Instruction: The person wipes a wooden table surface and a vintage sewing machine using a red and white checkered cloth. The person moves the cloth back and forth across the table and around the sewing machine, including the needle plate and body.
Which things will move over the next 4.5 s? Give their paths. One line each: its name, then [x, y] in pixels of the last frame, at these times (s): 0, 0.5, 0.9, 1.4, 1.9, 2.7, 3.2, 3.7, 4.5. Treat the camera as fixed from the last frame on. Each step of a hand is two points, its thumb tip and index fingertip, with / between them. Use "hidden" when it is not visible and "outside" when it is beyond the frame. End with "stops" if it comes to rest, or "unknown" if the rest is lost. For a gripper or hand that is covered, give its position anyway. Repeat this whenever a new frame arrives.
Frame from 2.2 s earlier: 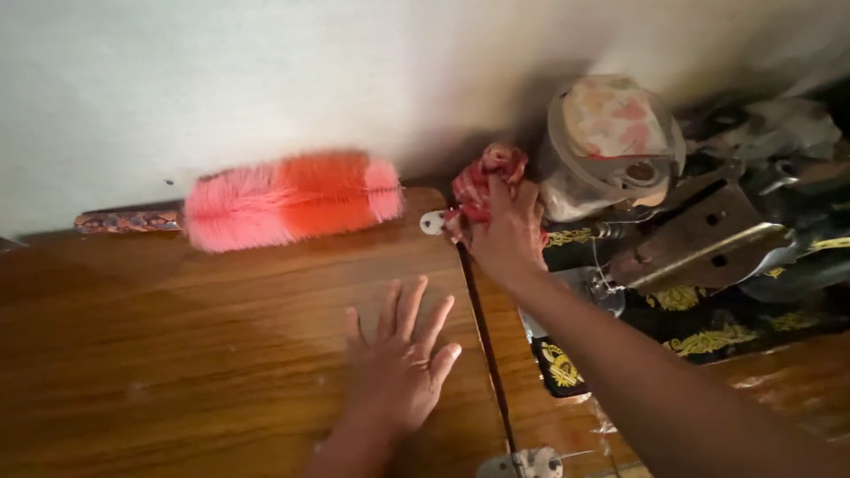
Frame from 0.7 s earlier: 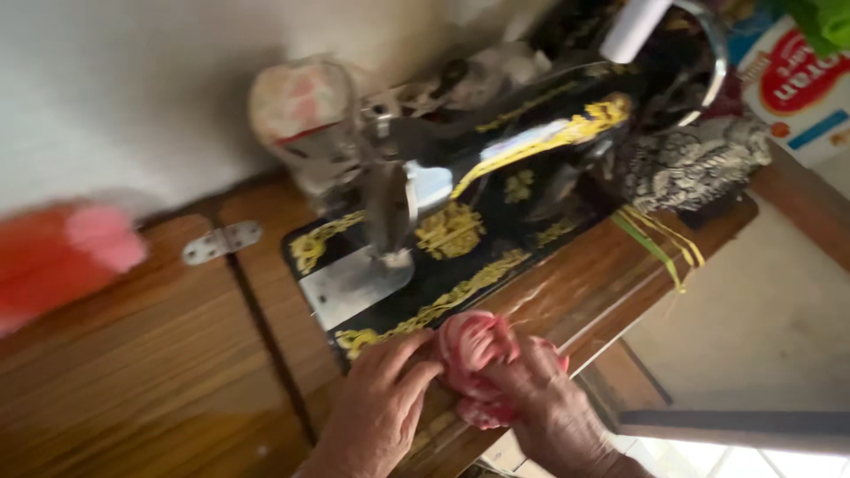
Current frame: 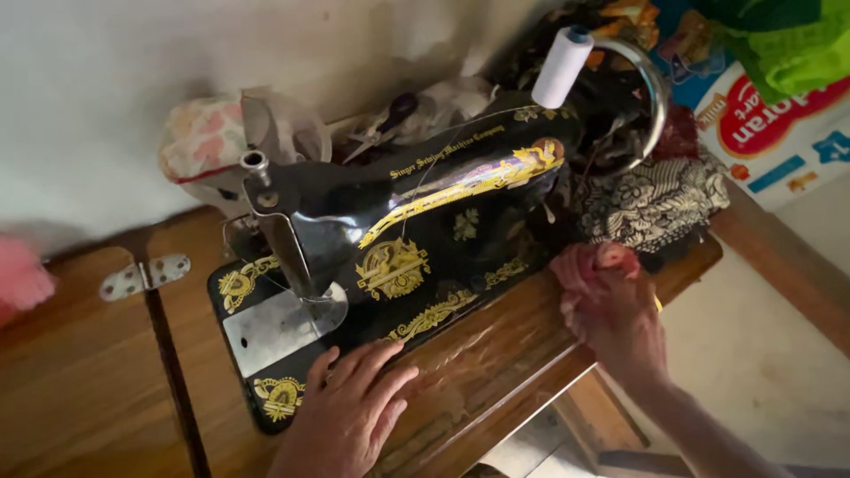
red and white checkered cloth: [591, 276] [583, 267] [539, 291] [496, 318] [201, 423] outside outside outside outside
left hand: [402, 407]/[406, 367] [402, 403]/[410, 366] [405, 401]/[407, 365] [394, 410]/[398, 374] outside outside outside outside outside
right hand: [553, 303]/[553, 281] [564, 283]/[549, 258] [531, 301]/[523, 302] [522, 357]/[510, 316] [244, 448]/[204, 410] outside outside outside outside

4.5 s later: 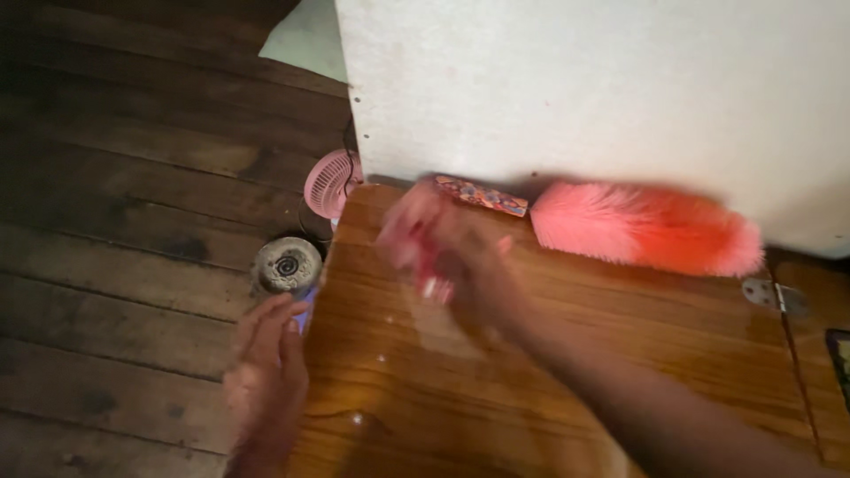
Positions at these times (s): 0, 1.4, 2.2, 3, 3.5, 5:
red and white checkered cloth: [420, 239] [551, 270] outside [770, 309] [797, 306] outside
left hand: [291, 324]/[298, 306] [536, 292]/[532, 260] outside [750, 333]/[753, 317] [765, 317]/[782, 294] outside
right hand: [427, 262]/[427, 238] [771, 418]/[774, 383] outside outside outside outside

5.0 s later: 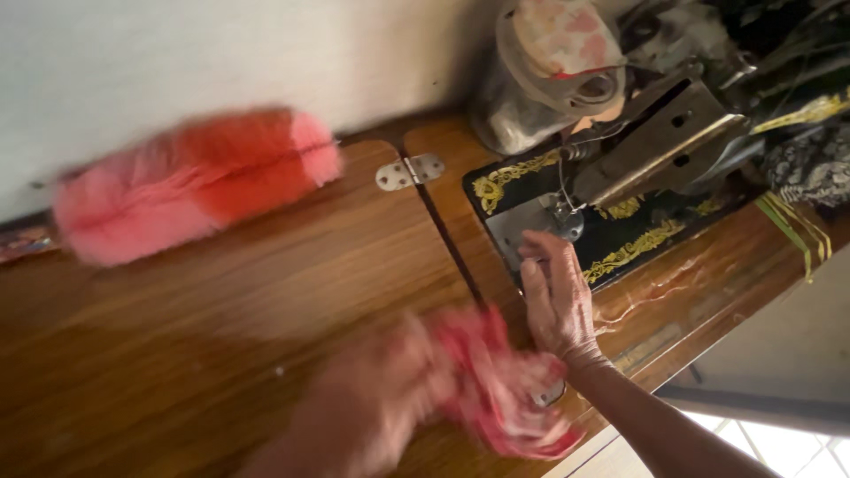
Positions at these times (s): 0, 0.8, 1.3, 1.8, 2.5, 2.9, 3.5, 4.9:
red and white checkered cloth: [494, 382] [242, 277] [51, 328] outside [72, 410] outside outside [396, 453]
left hand: [419, 399]/[443, 383] [227, 353]/[205, 303] [50, 400]/[7, 358] outside [17, 454]/[30, 420] outside outside outside/[370, 435]
right hand: [530, 264]/[530, 235] [439, 286]/[431, 257] [360, 331]/[343, 294] [354, 328]/[346, 293] [310, 342]/[306, 301] [310, 342]/[308, 303] [306, 342]/[304, 302] [461, 287]/[444, 262]

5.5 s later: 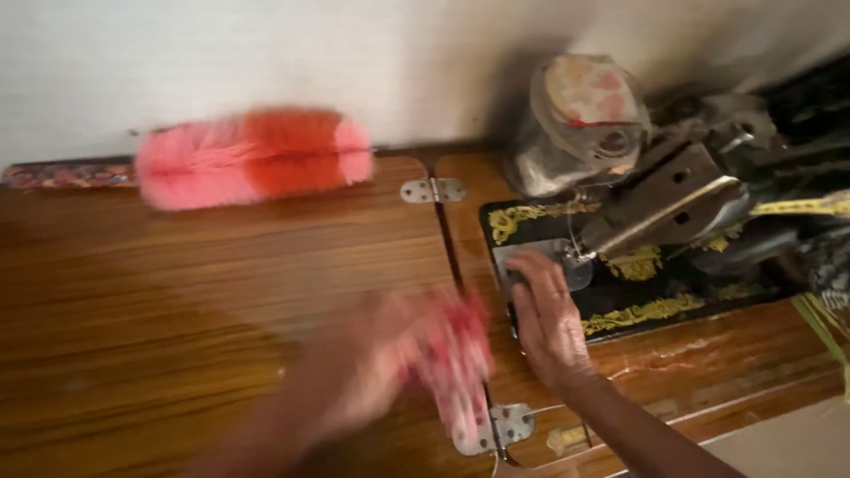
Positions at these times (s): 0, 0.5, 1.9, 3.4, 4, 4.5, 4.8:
red and white checkered cloth: [452, 356] [475, 253] [457, 268] [109, 306] [12, 264] [109, 258] [183, 287]
left hand: [428, 341]/[458, 300] [449, 256]/[464, 227] [412, 308]/[440, 280] [92, 332]/[78, 303] [23, 306]/[11, 285] [73, 285]/[72, 265] [117, 275]/[155, 298]
right hand: [523, 285]/[515, 262] [535, 282]/[535, 254] [545, 274]/[545, 248] [349, 309]/[335, 285] [345, 313]/[333, 288] [345, 315]/[337, 293] [347, 315]/[339, 293]

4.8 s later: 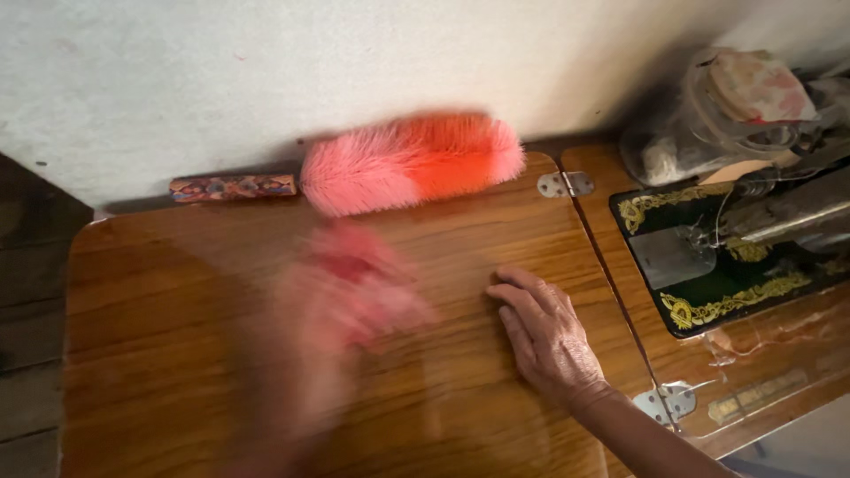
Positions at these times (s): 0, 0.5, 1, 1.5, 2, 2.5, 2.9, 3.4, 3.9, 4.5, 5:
red and white checkered cloth: [364, 284] [403, 247] [498, 236] [557, 218] [575, 214] [593, 160] [621, 290] [579, 308] [499, 324] [353, 321] [324, 363]
left hand: [313, 273]/[330, 294] [400, 266]/[397, 244] [477, 264]/[492, 229] [533, 252]/[557, 217] [545, 251]/[564, 217] [571, 194]/[598, 159] [578, 303]/[601, 287] [553, 317]/[556, 310] [469, 355]/[480, 335] [320, 353]/[328, 321] [302, 388]/[296, 365]
right hand: [508, 311]/[497, 289] [528, 306]/[519, 285] [677, 278]/[667, 258] [680, 289]/[667, 271] [691, 286]/[680, 268] [700, 286]/[687, 271] [697, 287]/[686, 270] [679, 289]/[674, 272] [537, 287]/[519, 262] stops

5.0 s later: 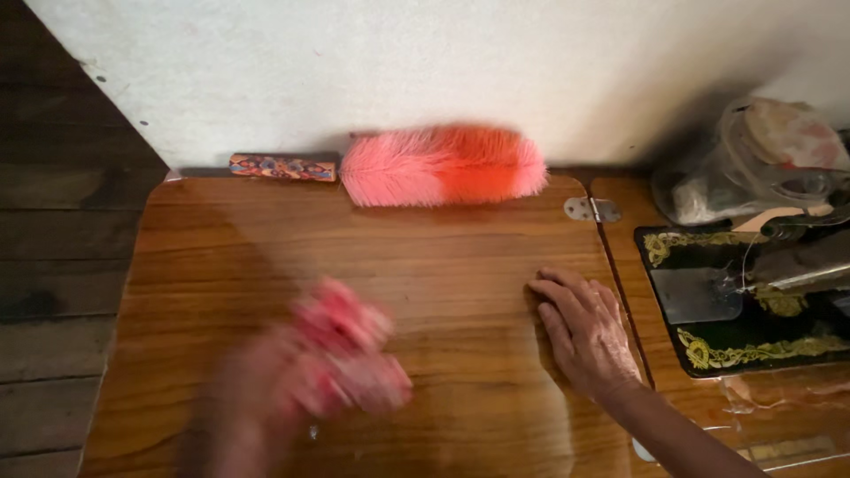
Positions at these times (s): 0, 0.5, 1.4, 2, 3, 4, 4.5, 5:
red and white checkered cloth: [345, 351] [429, 411] [576, 347] [675, 373] [547, 333] [235, 243] [196, 231] [188, 279]
left hand: [322, 369]/[320, 349] [391, 428]/[395, 401] [554, 375]/[574, 354] [639, 391]/[680, 380] [517, 373]/[530, 349] [230, 293]/[222, 256] [183, 282]/[184, 248] [189, 342]/[195, 303]
right hand: [547, 308]/[538, 282] [550, 306]/[540, 282] [658, 306]/[649, 284] [690, 314]/[679, 291] [681, 315]/[672, 292] [505, 322]/[494, 303] stops

